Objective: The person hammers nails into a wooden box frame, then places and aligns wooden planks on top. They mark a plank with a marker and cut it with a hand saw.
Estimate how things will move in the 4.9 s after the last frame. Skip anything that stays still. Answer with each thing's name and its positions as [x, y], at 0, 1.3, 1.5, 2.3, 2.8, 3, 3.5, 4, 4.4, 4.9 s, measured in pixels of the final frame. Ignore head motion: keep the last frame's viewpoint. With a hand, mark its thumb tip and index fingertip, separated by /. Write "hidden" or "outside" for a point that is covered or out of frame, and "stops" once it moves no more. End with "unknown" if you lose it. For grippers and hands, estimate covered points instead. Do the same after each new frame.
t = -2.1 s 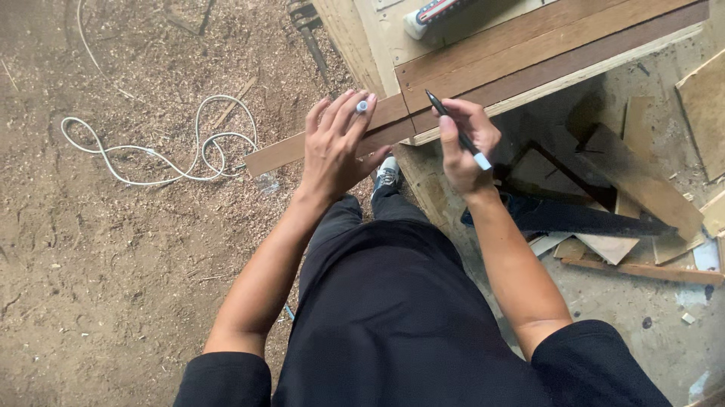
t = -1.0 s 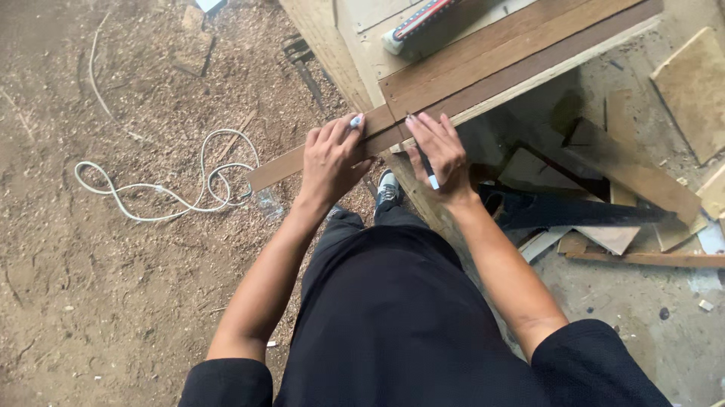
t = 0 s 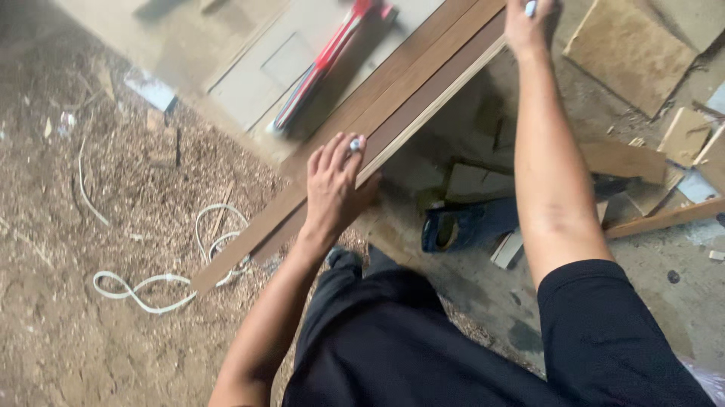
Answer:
black marker pen: hidden [526, 4] [460, 98] [468, 277] hidden hidden hidden hidden [488, 264] [488, 264]
small pale blue marker cap: [356, 144] [375, 137] [359, 173] [417, 234] [422, 217] [419, 222] [413, 227] [406, 233] stops
hand saw with black and yellow handle: [504, 215] [504, 215] [504, 215] [504, 215] [524, 232] [523, 235] [561, 271] [565, 282] [461, 271] [351, 245]
long light brown wooden strip: [357, 133] [359, 133] [344, 157] [344, 157] [344, 157] [344, 157] [344, 157] [344, 157] [344, 157] [347, 144]
left hand: [378, 179]/[362, 139] [390, 171]/[382, 135] [376, 194]/[375, 171] [417, 253]/[425, 230] [430, 238]/[414, 220] [436, 244]/[420, 226] [491, 271]/[481, 246] [501, 312]/[499, 292] [355, 296]/[343, 285] [262, 261]/[228, 240]

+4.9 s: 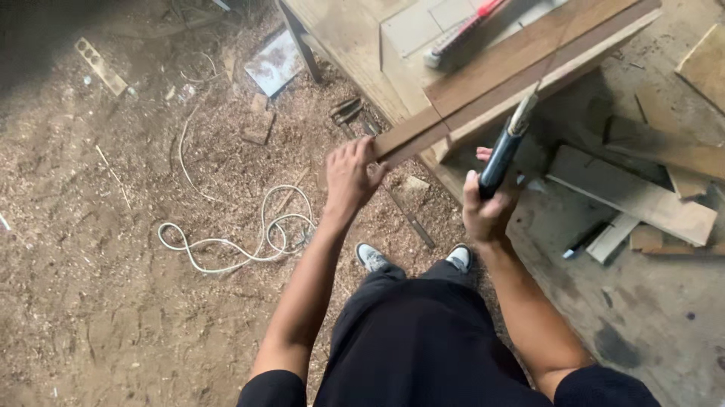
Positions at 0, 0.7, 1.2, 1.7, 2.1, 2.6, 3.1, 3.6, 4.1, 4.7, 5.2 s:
hand saw with black and yellow handle: [529, 104] [535, 76] [524, 71] [553, 30] [575, 10] [569, 5] [512, 32] [395, 68] [342, 96] [337, 97] [329, 101]
long light brown wooden strip: [476, 93] [479, 88] [470, 98] [489, 56] [508, 47] [515, 19] [470, 45] [367, 85] [327, 114] [346, 119] [352, 141]
left hand: [388, 164]/[367, 135] [405, 134]/[376, 106] [414, 108]/[403, 114] [446, 49]/[437, 45] [486, 24]/[461, 28] [483, 35]/[447, 33] [440, 70]/[403, 71] [338, 130]/[309, 137] [284, 167]/[269, 162] [301, 165]/[289, 158] [293, 179]/[292, 175]
right hand: [474, 172]/[482, 156] [469, 139]/[487, 122] [435, 147]/[472, 120] [463, 95]/[506, 80] [487, 66]/[533, 51] [508, 66]/[533, 51] [474, 115]/[489, 89] [393, 148]/[394, 130] [349, 170]/[351, 160] [367, 168]/[371, 174] [377, 156]/[383, 159]

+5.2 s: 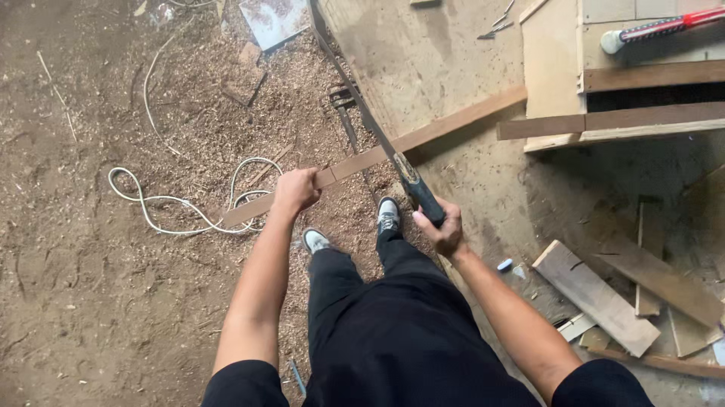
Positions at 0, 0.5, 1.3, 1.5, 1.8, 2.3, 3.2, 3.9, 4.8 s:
hand saw with black and yellow handle: [378, 130] [377, 112] [425, 105] [423, 102] [409, 80] [378, 74] [385, 57] [429, 72] [375, 72]
long light brown wooden strip: [379, 155] [387, 157] [361, 124] [358, 125] [330, 136] [352, 147] [357, 85] [328, 95] [360, 144]
left hand: [313, 186]/[313, 181] [314, 165]/[316, 162] [292, 150]/[296, 141] [278, 132]/[278, 136] [273, 113]/[273, 120] [287, 114]/[293, 119] [369, 111]/[378, 112] [328, 117]/[327, 95] [365, 150]/[360, 128]
right hand: [417, 212]/[421, 214] [393, 200]/[398, 207] [409, 183]/[414, 189] [410, 181]/[414, 184] [390, 162]/[403, 159] [374, 168]/[395, 151] [378, 131]/[391, 133] [411, 150]/[423, 157] [390, 152]/[391, 145]

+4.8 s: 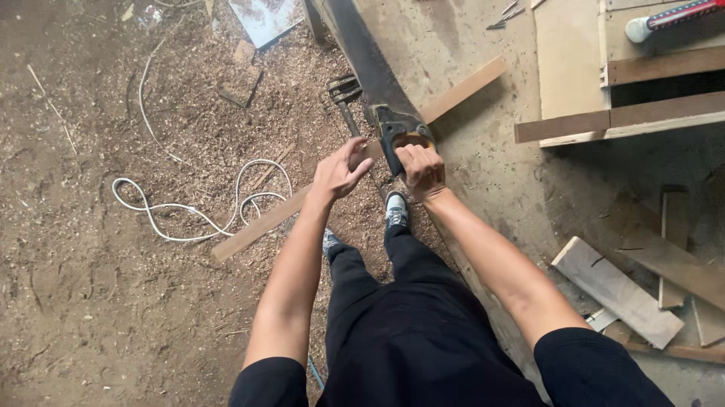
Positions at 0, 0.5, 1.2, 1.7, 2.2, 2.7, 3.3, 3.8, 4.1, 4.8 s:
hand saw with black and yellow handle: [376, 79] [367, 91] [371, 99] [350, 115] [332, 119] [359, 137] [370, 137] [376, 124] [377, 117] [378, 114]
long light brown wooden strip: [365, 156] [374, 153] [374, 153] [357, 153] [358, 145] [335, 143] [333, 129] stops
left hand: [372, 163]/[363, 138] [385, 161]/[367, 146] [375, 159]/[361, 158] [374, 175]/[360, 183] [365, 165]/[358, 168] [392, 199]/[389, 211] [400, 205]/[395, 220] [418, 192]/[415, 207] [414, 182]/[413, 197] [419, 163]/[417, 179]
right hand: [396, 162]/[397, 155] [387, 170]/[389, 159] [438, 122]/[447, 90] [426, 124]/[443, 101] [410, 114]/[416, 63] [396, 94]/[408, 52] [406, 78]/[403, 40] [406, 79]/[403, 41] [404, 81]/[402, 43] [405, 85]/[401, 47]

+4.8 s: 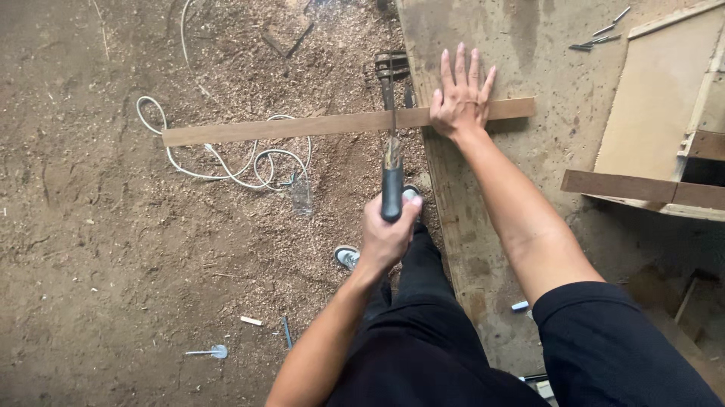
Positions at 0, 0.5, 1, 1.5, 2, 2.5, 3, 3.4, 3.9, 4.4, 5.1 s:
hand saw with black and yellow handle: [392, 130] [393, 117] [400, 131] [403, 155] [472, 91] [488, 89] [491, 94] [501, 97] [489, 135] [447, 138] [415, 146]
long light brown wooden strip: [349, 122] [351, 124] [351, 132] [349, 126] [383, 136] [365, 133] [365, 140] [364, 152] [371, 150] [364, 149] [358, 152]
left hand: [419, 199]/[411, 214] [429, 173]/[419, 187] [441, 196]/[426, 212] [440, 234]/[425, 247] [485, 177]/[469, 169] [502, 179]/[478, 161] [444, 150]/[437, 130] [362, 163]/[350, 149] [365, 170]/[357, 145] [348, 161]/[344, 152] [348, 171]/[336, 160]
right hand: [439, 94]/[450, 49] [439, 93]/[449, 47] [442, 94]/[449, 49] [442, 91]/[453, 49] [497, 115]/[510, 85] [520, 146]/[508, 127] [482, 162]/[494, 154] [489, 161]/[495, 159] [482, 211]/[486, 216] [453, 210]/[457, 212] [434, 229]/[439, 230]

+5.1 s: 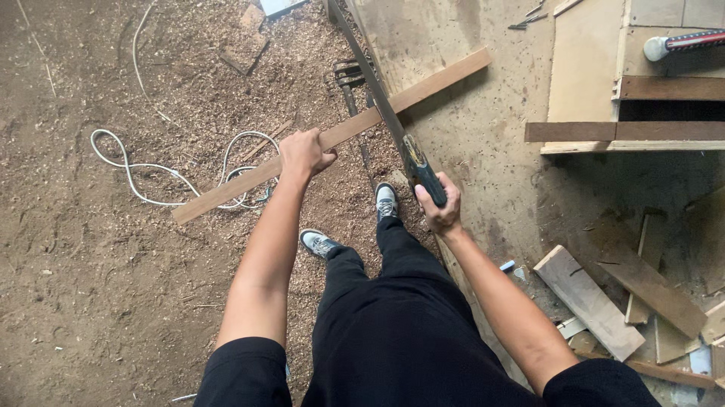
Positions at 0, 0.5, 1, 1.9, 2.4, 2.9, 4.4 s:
hand saw with black and yellow handle: [387, 111] [387, 113] [386, 114] [382, 105] [381, 96] [396, 93] [420, 56]
long light brown wooden strip: [334, 136] [333, 136] [334, 136] [333, 132] [333, 132] [339, 135] [379, 114]
left hand: [327, 155]/[314, 146] [311, 142]/[313, 145] [313, 143]/[314, 147] [312, 137]/[313, 148] [312, 137]/[314, 144] [319, 143]/[320, 148] [378, 136]/[373, 104]
right hand: [418, 186]/[423, 188] [421, 192]/[428, 193] [418, 192]/[425, 195] [397, 158]/[405, 163] [403, 137]/[409, 139] [416, 154]/[424, 160] [400, 162]/[418, 151]

